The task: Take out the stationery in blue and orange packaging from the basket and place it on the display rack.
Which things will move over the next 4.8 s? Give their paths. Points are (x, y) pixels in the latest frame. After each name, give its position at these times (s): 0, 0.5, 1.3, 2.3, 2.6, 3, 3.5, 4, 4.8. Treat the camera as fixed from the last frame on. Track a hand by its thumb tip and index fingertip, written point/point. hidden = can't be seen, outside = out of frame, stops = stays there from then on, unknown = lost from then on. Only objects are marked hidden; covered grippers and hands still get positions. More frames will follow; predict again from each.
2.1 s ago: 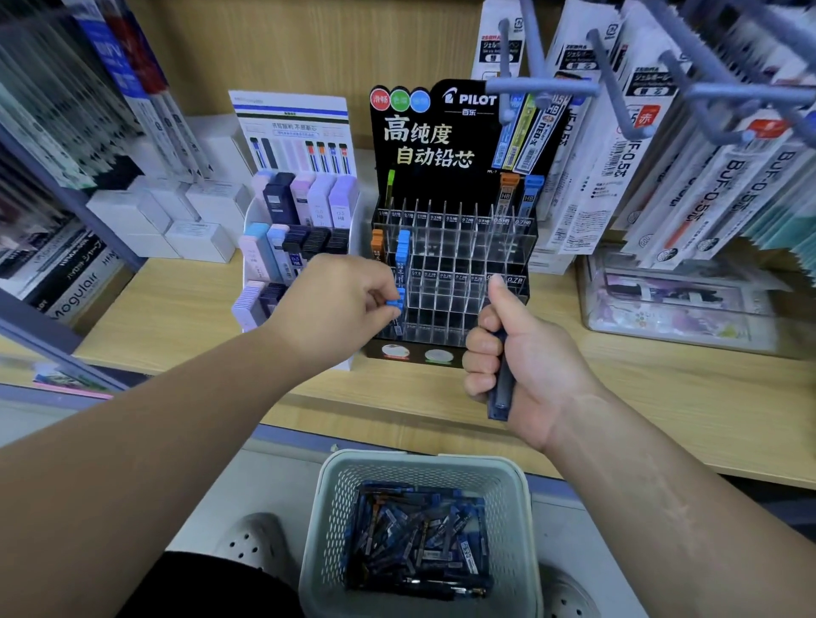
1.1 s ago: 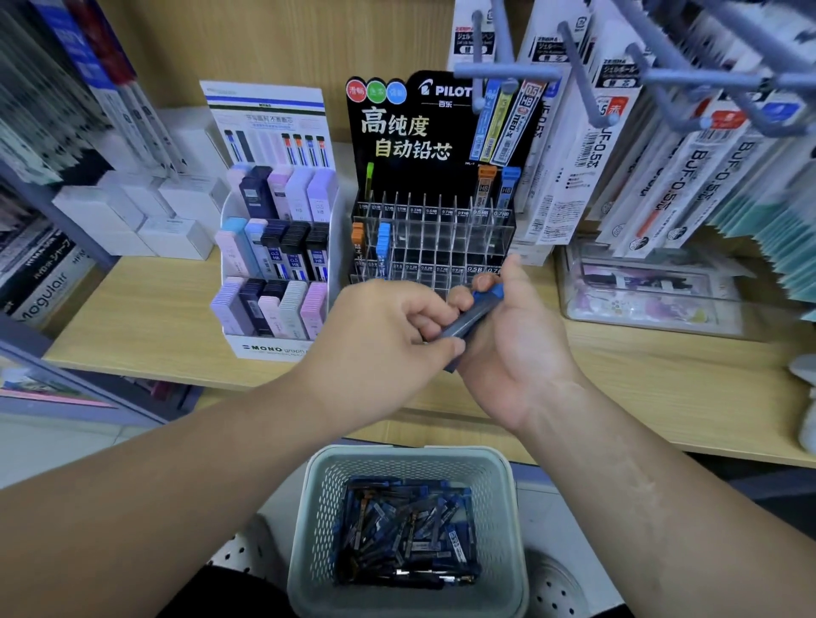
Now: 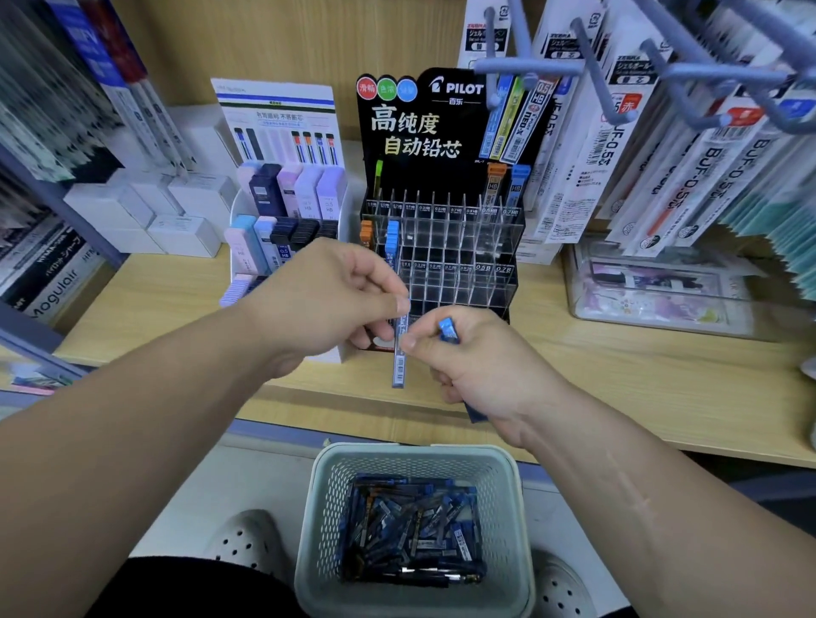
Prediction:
blue-capped pencil lead case: (400, 349) (388, 300) (389, 310) hidden hidden hidden hidden hidden hidden
blue-capped pencil lead case: hidden hidden (441, 329) (408, 322) (383, 298) (383, 299) (389, 302) hidden hidden
blue-capped pencil lead case: (460, 370) (479, 356) (498, 357) (479, 355) (494, 354) (498, 350) (491, 324) (469, 292) (517, 176)
left hand: (402, 308)/(402, 306) (377, 286)/(379, 286) (385, 303)/(387, 299) (409, 288)/(409, 292) (379, 286)/(377, 287) (376, 280)/(380, 281) (397, 304)/(399, 294) (457, 313)/(469, 290) (499, 161)/(510, 152)
right hand: (397, 340)/(406, 347) (467, 304)/(457, 319) (458, 284)/(446, 297) (420, 306)/(417, 307) (459, 291)/(445, 299) (483, 304)/(461, 289) (505, 281)/(490, 264) (492, 275)/(474, 245) (536, 307)/(531, 299)

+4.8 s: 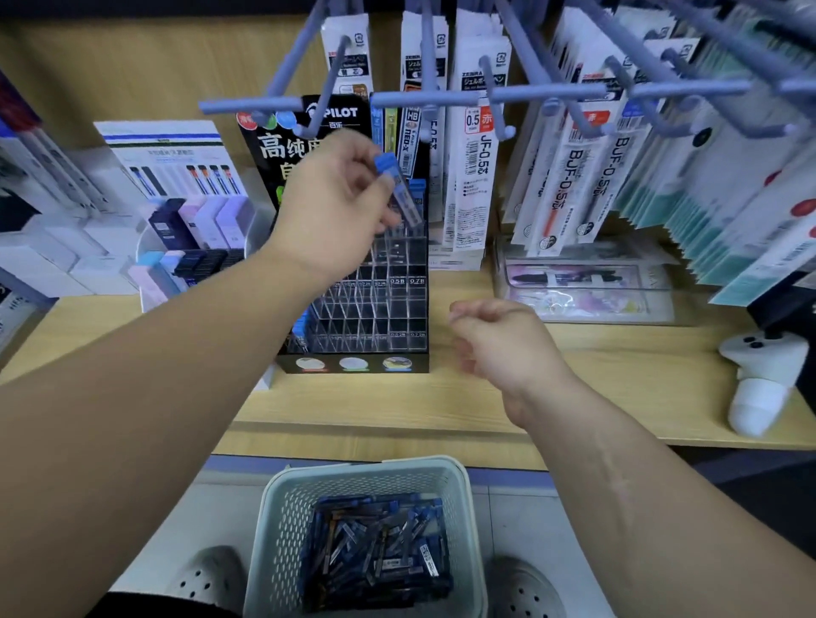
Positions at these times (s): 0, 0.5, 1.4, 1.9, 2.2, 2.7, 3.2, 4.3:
blue-capped pencil lead case: (400, 191) (417, 197) (401, 220) hidden hidden hidden hidden hidden
left hand: (382, 178)/(385, 169) (406, 190)/(408, 181) (264, 450)/(244, 456) (263, 522)/(267, 509) (263, 535)/(271, 536) (260, 526)/(268, 535) stops
right hand: (447, 315)/(444, 307) (431, 326)/(422, 320) (403, 485)/(410, 497) (377, 544)/(404, 542) (391, 548)/(431, 520) (374, 583)/(407, 534) (357, 607)/(382, 548) (337, 604)/(372, 602)

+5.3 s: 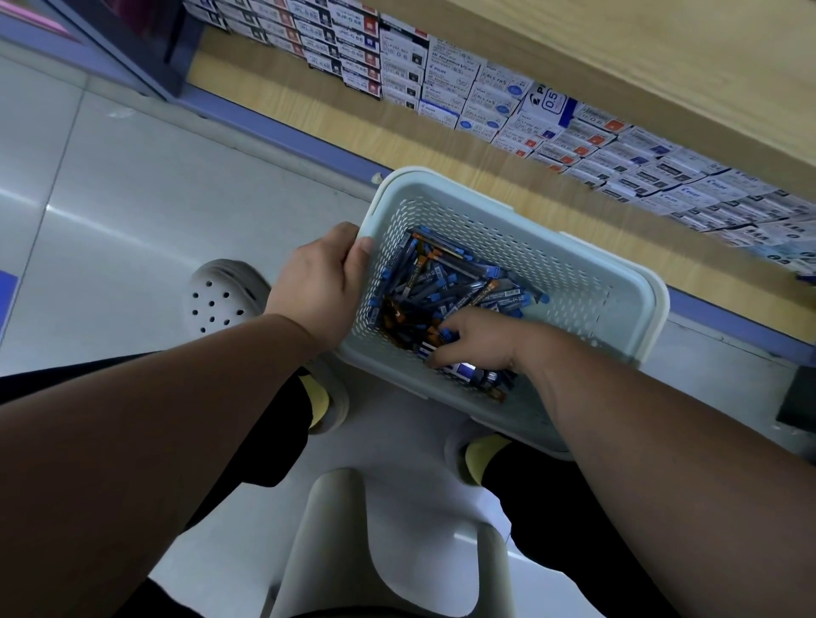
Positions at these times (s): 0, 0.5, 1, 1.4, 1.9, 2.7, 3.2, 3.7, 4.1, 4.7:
bunch of blue and orange pencil lead cases: (469, 372) (451, 310) (446, 280) (432, 259) (424, 267) (423, 270) (431, 286) (484, 288) (516, 276) (572, 296)
orange pencil lead case: hidden hidden hidden hidden hidden hidden hidden (455, 349) (511, 350) (570, 390)
left hand: (365, 236)/(362, 250) (368, 243)/(361, 267) (370, 242)/(365, 266) (371, 243)/(365, 265) (372, 241)/(367, 265) (372, 242)/(366, 266) (373, 241)/(367, 263) (373, 242)/(362, 252) (513, 269)/(515, 214) (509, 233)/(535, 222)
right hand: (426, 360)/(458, 353) (440, 278)/(448, 275) (419, 270)/(475, 271) (403, 240)/(459, 263) (390, 263)/(425, 254) (391, 255)/(404, 245) (400, 265)/(410, 249) (444, 274)/(467, 255) (482, 278)/(490, 259) (536, 302)/(548, 270)

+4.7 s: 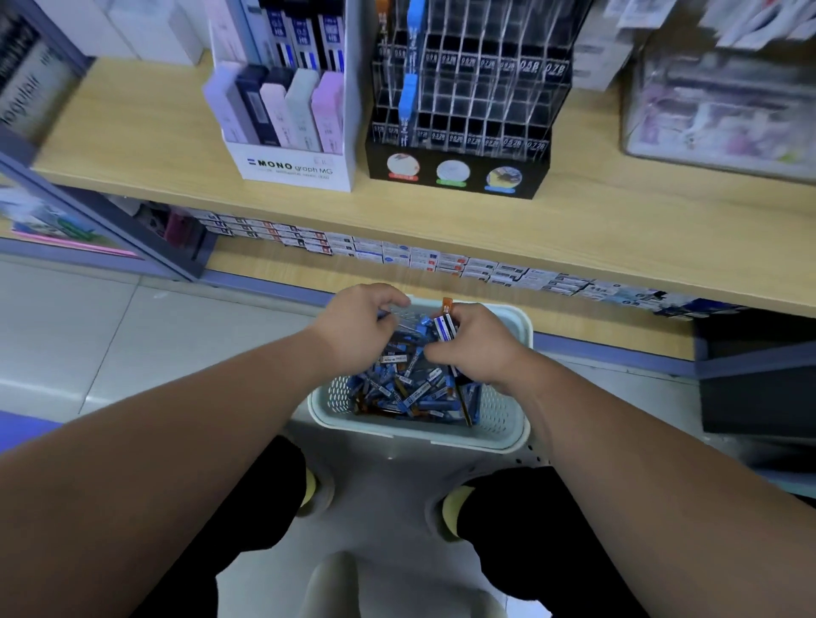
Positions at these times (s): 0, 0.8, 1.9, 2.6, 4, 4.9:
bunch of blue and orange pencil lead cases: (446, 342) (568, 265) (576, 155) (582, 160) (560, 150) (583, 98)
blue-capped pencil lead case: (402, 326) (434, 153) outside outside outside (436, 14)
orange pencil lead case: hidden (510, 360) (509, 214) (521, 215) (501, 205) (495, 136)
orange pencil lead case: (463, 404) (536, 396) (536, 272) (546, 281) (529, 276) (513, 196)
left hand: (393, 311)/(410, 303) (418, 177)/(421, 190) outside outside outside (505, 76)/(499, 120)
right hand: (425, 350)/(427, 329) (497, 255)/(497, 229) (517, 128)/(508, 128) (521, 141)/(519, 126) (494, 138)/(501, 125) (545, 42)/(547, 28)

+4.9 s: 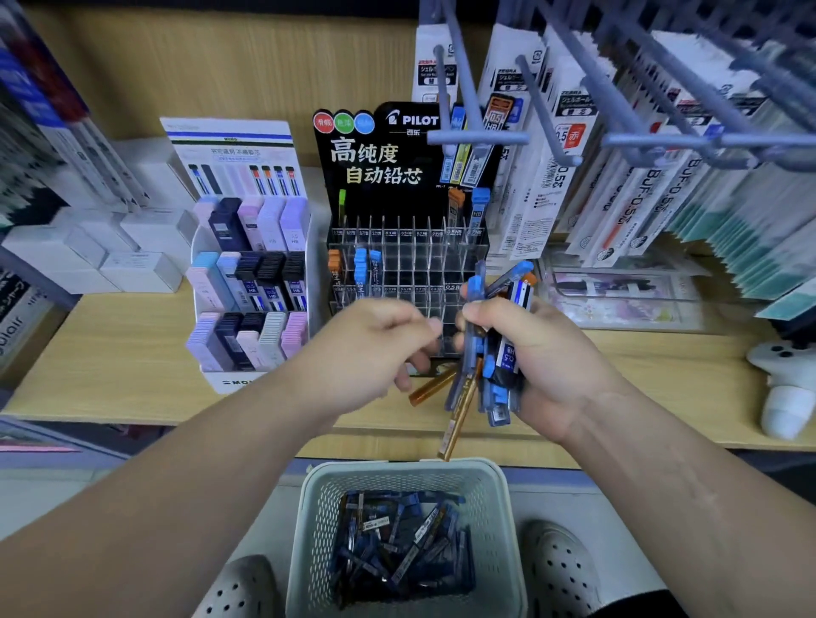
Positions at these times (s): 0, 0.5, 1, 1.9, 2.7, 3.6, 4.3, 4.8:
bunch of blue and orange pencil lead cases: (495, 344) (512, 345) (499, 339) (478, 341) (493, 338) (493, 328) (497, 329) (481, 330)
orange pencil lead case: (433, 385) (446, 370) (337, 287) (327, 264) (336, 269) (331, 273) stops
orange pencil lead case: (458, 417) (471, 391) (460, 384) (448, 394) (456, 388) (425, 504) stops
blue-capped pencil lead case: hidden hidden hidden hidden hidden (464, 342) (426, 362) (408, 328)
left hand: (434, 323)/(436, 354) (416, 391)/(429, 374) (352, 315)/(350, 282) (332, 255)/(330, 246) (327, 269)/(329, 263) (458, 361)/(460, 349) (403, 385)/(458, 321) (411, 340)/(424, 286)
right hand: (458, 307)/(458, 299) (480, 302)/(485, 306) (466, 296)/(468, 297) (442, 306)/(441, 297) (460, 297)/(460, 294) (467, 285)/(472, 294) (466, 283)/(475, 289) (450, 288)/(458, 293)

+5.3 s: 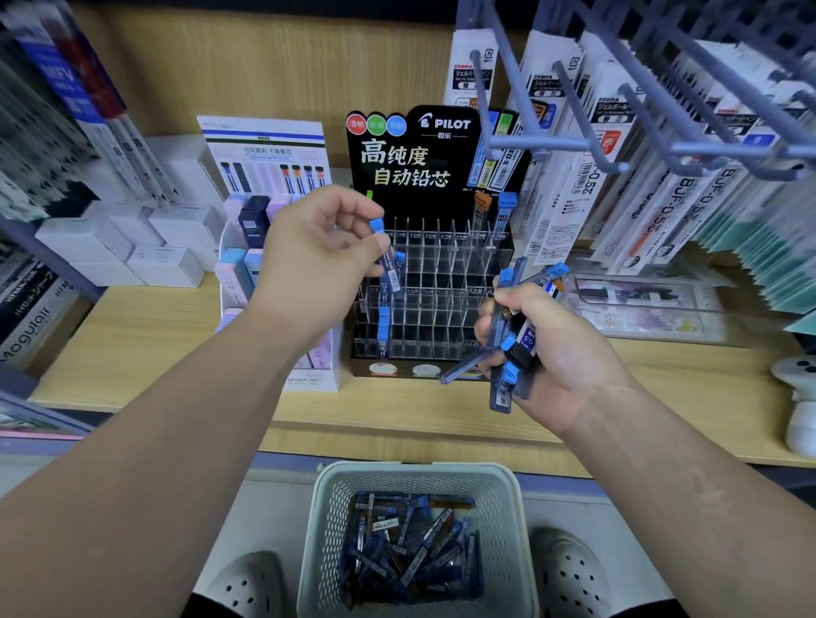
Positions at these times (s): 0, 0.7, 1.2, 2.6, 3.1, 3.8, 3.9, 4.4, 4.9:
bunch of blue and orange pencil lead cases: (516, 338) (534, 337) (537, 337) (522, 330) (531, 333) (537, 335) (537, 335) (535, 338) (517, 352)
blue-capped pencil lead case: (386, 255) (399, 259) (399, 265) hidden hidden hidden hidden hidden hidden
blue-capped pencil lead case: (473, 362) (490, 366) (494, 364) (391, 242) (402, 252) (401, 260) (401, 266) (402, 262) hidden
left hand: (380, 240)/(379, 221) (392, 244)/(403, 235) (400, 252)/(407, 248) (381, 226)/(393, 210) (404, 234)/(409, 224) (402, 241)/(406, 233) (402, 250)/(408, 242) (409, 252)/(408, 254) (490, 298)/(486, 293)
right hand: (485, 295)/(493, 303) (503, 296)/(510, 300) (506, 294)/(510, 295) (491, 289)/(499, 290) (501, 292)/(503, 293) (507, 296)/(507, 292) (505, 294)/(507, 292) (497, 298)/(504, 298) (465, 320)/(467, 307)

